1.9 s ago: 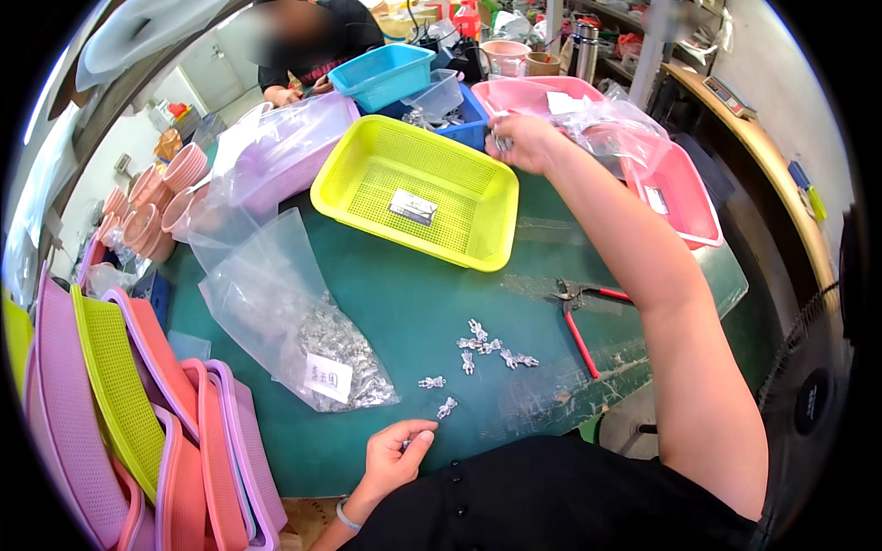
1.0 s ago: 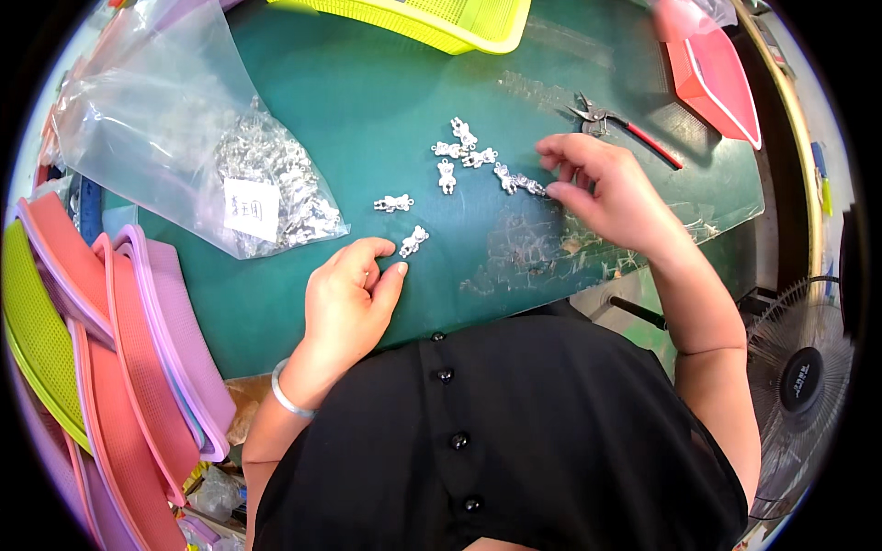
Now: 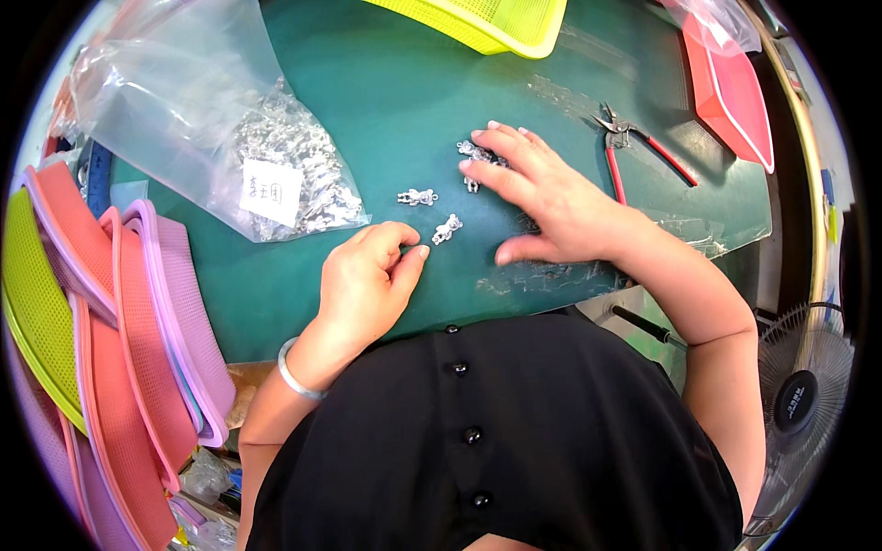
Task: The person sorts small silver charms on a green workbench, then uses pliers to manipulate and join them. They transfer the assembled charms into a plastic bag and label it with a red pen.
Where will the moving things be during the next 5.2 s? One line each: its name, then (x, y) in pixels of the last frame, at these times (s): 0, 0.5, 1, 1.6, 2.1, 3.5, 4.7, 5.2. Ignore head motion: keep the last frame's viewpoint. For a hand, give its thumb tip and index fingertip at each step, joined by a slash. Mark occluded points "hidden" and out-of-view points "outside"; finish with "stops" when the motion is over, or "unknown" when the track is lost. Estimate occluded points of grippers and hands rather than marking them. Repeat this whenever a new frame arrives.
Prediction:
bunch of small silver charms: (477, 165) (462, 170) (449, 174) (454, 173) (456, 171) hidden hidden hidden
single silver bear charm: hidden (347, 298) (342, 323) (340, 321) (343, 314) hidden hidden hidden
large labeled plastic bag of charms: (241, 138) (241, 138) (241, 138) (241, 138) (241, 138) (255, 129) (253, 136) (265, 154)
left hand: (415, 250)/(411, 243) (319, 268)/(365, 250) (283, 295)/(348, 267) (292, 302)/(348, 263) (299, 300)/(352, 254) (108, 74)/(119, 78) (207, 82)/(183, 39) (283, 74)/(281, 61)
right hand: (503, 247)/(471, 168) (425, 207)/(433, 197) (427, 181)/(445, 173) (429, 179)/(447, 171) (431, 178)/(447, 170) (424, 185)/(441, 176) stops

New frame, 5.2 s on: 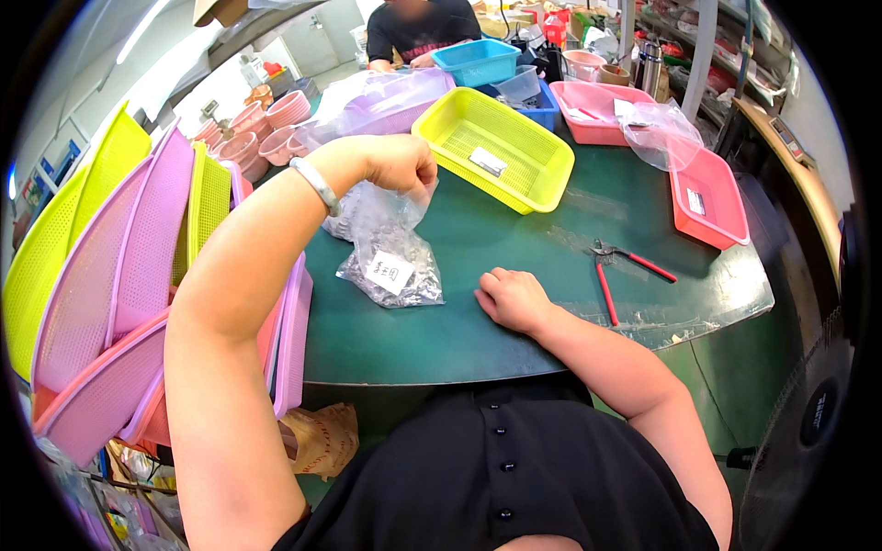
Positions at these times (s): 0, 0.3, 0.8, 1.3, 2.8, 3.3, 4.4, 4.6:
bunch of small silver charms: hidden (504, 272) (540, 248) (518, 269) (370, 442) (377, 427) (249, 505) (221, 459)
left hand: (415, 206)/(414, 199) (393, 186)/(386, 181) (516, 294)/(501, 280) (487, 267)/(514, 265) (355, 421)/(366, 424) (361, 401)/(374, 404) (228, 514)/(216, 487) (208, 472)/(196, 446)
right hand: (480, 295)/(490, 290) (485, 272)/(494, 271) (526, 212)/(528, 218) (526, 222)/(520, 234) (458, 328)/(460, 328) (452, 355)/(452, 351) (464, 324)/(464, 322) (465, 328)/(464, 328)

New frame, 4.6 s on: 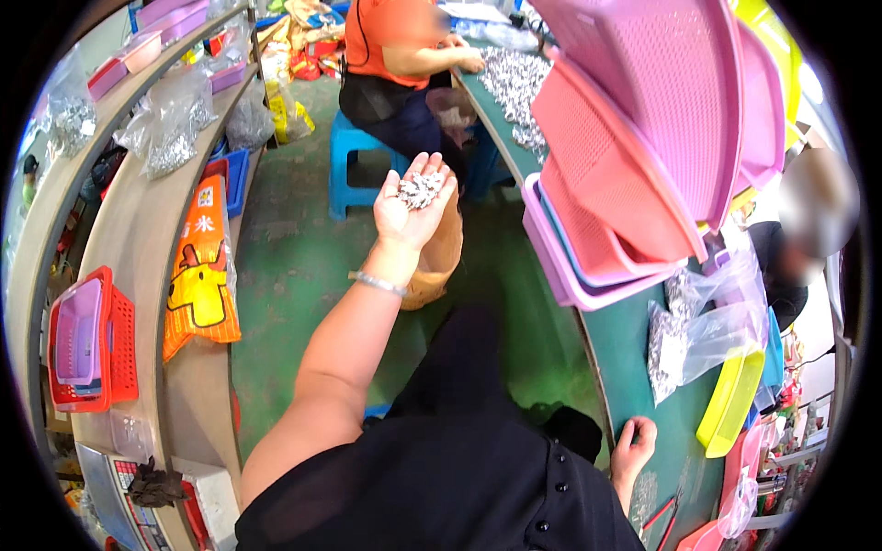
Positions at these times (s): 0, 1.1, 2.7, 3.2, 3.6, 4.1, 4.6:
bunch of small silver charms: (420, 190) (454, 120) (469, 141) (468, 142) (462, 156) (458, 166) (444, 276)
left hand: (394, 172)/(425, 153) (439, 107)/(460, 98) (457, 122)/(473, 117) (449, 124)/(474, 119) (446, 137)/(467, 133) (447, 142)/(461, 146) (451, 249)/(453, 261)

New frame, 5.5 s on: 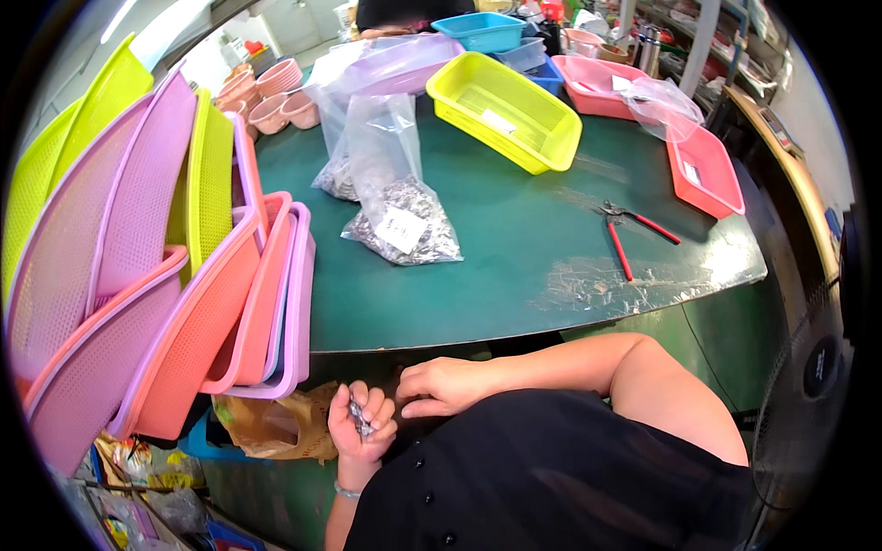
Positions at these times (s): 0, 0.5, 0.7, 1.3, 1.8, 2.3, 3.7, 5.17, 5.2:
bunch of small silver charms: (360, 419) (391, 351) (391, 328) (382, 306) (360, 345) (358, 342) (333, 145) hidden hidden
small clear plastic bag: hidden hidden hidden (399, 70) (399, 70) (409, 70) (482, 90) (516, 179) (520, 177)
left hand: (339, 384)/(358, 401) (367, 322)/(386, 325) (366, 300)/(387, 299) (368, 284)/(380, 286) (344, 325)/(359, 326) (344, 321)/(359, 324) (297, 134)/(336, 105) (537, 153)/(524, 165) (545, 156)/(530, 168)
right hand: (410, 415)/(410, 403) (423, 360)/(421, 353) (433, 344)/(423, 332) (436, 46)/(431, 44) (394, 53)/(400, 50) (402, 42)/(400, 41) (541, 87)/(538, 85) (539, 181)/(554, 177) (544, 184)/(559, 181)

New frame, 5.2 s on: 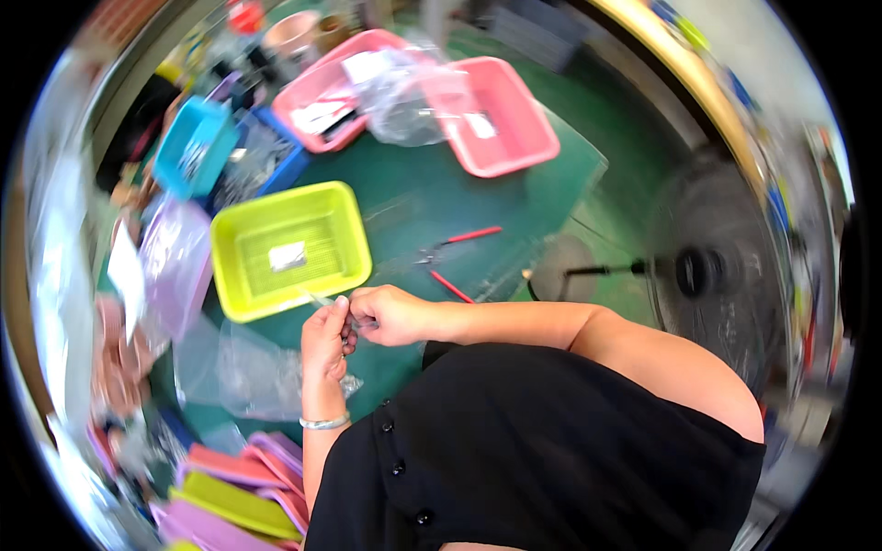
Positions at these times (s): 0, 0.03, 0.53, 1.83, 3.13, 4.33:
small clear plastic bag: (345, 314) (346, 309) (484, 307) (468, 316) (391, 331) (391, 315)
white paper label: hidden hidden hidden hidden (359, 59) (304, 164)
left hand: (343, 300)/(345, 319) (350, 295)/(350, 315) (497, 321)/(491, 328) (457, 332)/(459, 348) (404, 340)/(392, 327) (323, 204)/(321, 199)
right hand: (366, 330)/(374, 323) (371, 327)/(379, 322) (494, 343)/(497, 341) (484, 289)/(493, 300) (397, 235)/(402, 226) (326, 167)/(328, 171)

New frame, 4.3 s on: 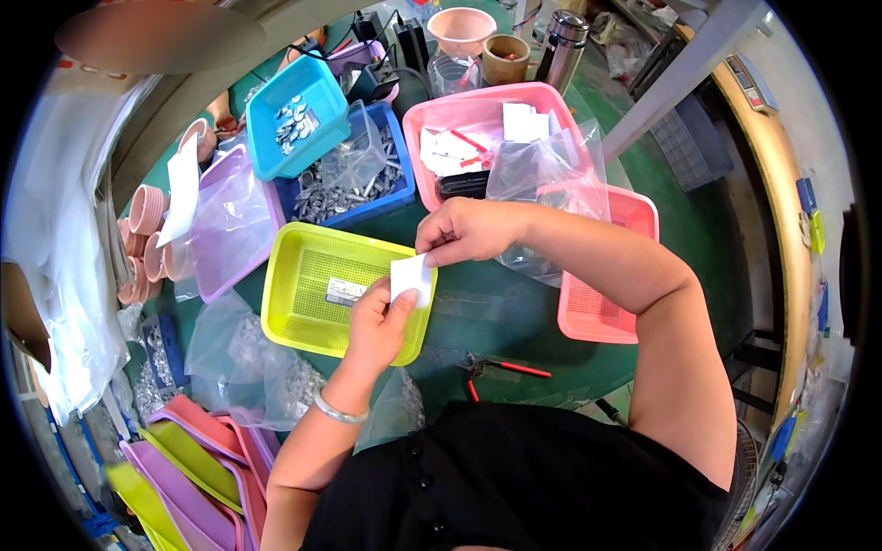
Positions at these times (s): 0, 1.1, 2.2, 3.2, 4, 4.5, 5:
white paper label: (411, 281) (481, 355) (477, 332) stops
red pen: (469, 142) (539, 296) (511, 329) (512, 331) (521, 326) stops
left hand: (410, 292)/(410, 281) (475, 351)/(472, 341) (467, 325)/(462, 314) stops
right hand: (434, 257)/(433, 255) (521, 281)/(521, 292) (491, 331)/(493, 325) (491, 335)/(493, 332) (499, 330)/(501, 328) stops

